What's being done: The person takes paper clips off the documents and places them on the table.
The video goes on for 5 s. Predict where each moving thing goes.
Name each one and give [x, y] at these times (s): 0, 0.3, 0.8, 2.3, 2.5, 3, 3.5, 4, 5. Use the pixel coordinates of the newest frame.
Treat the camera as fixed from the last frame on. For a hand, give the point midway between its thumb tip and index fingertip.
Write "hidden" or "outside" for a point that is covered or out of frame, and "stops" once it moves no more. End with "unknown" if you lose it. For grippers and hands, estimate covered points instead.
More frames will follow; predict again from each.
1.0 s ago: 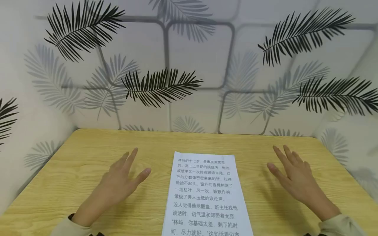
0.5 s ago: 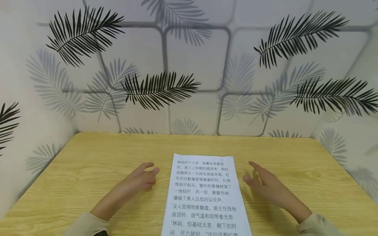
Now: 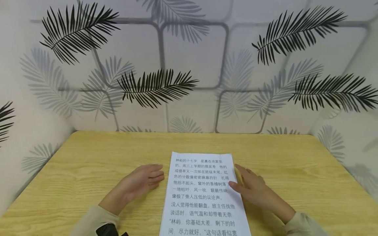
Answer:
stack of printed white documents: [204, 195] [203, 197] [205, 196] [209, 201] [207, 203] [207, 205] [208, 208] [209, 206] [209, 204]
small metal paper clip: [221, 157] [220, 157] [221, 158] [233, 161] [233, 163] [227, 164] hidden hidden hidden
small metal paper clip: [177, 156] hidden hidden hidden hidden hidden hidden [178, 164] [177, 164]
left hand: [164, 164] [165, 163] [166, 164] [177, 178] [177, 180] stops
right hand: [229, 168] [226, 170] [228, 167] [234, 162] [231, 159] [225, 159] [227, 162] [229, 157] [229, 156]

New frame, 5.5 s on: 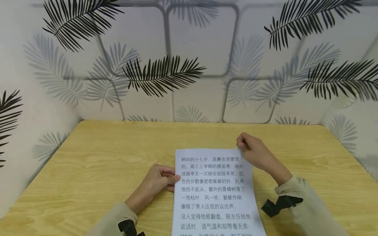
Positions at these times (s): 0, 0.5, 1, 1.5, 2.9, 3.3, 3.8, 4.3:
small metal paper clip: hidden [247, 143] [260, 138] [274, 142] hidden [281, 154] stops
right hand: [236, 142] [243, 137] [256, 131] [270, 138] [234, 129] [192, 142] [184, 144] [185, 144]

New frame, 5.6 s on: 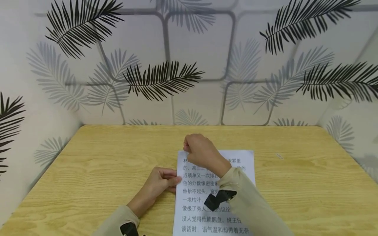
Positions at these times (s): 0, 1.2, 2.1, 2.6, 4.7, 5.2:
small metal paper clip: hidden hidden [215, 135] hidden [286, 164] [286, 163]
right hand: [192, 149] [191, 146] [219, 132] [241, 132] [283, 157] [265, 153]

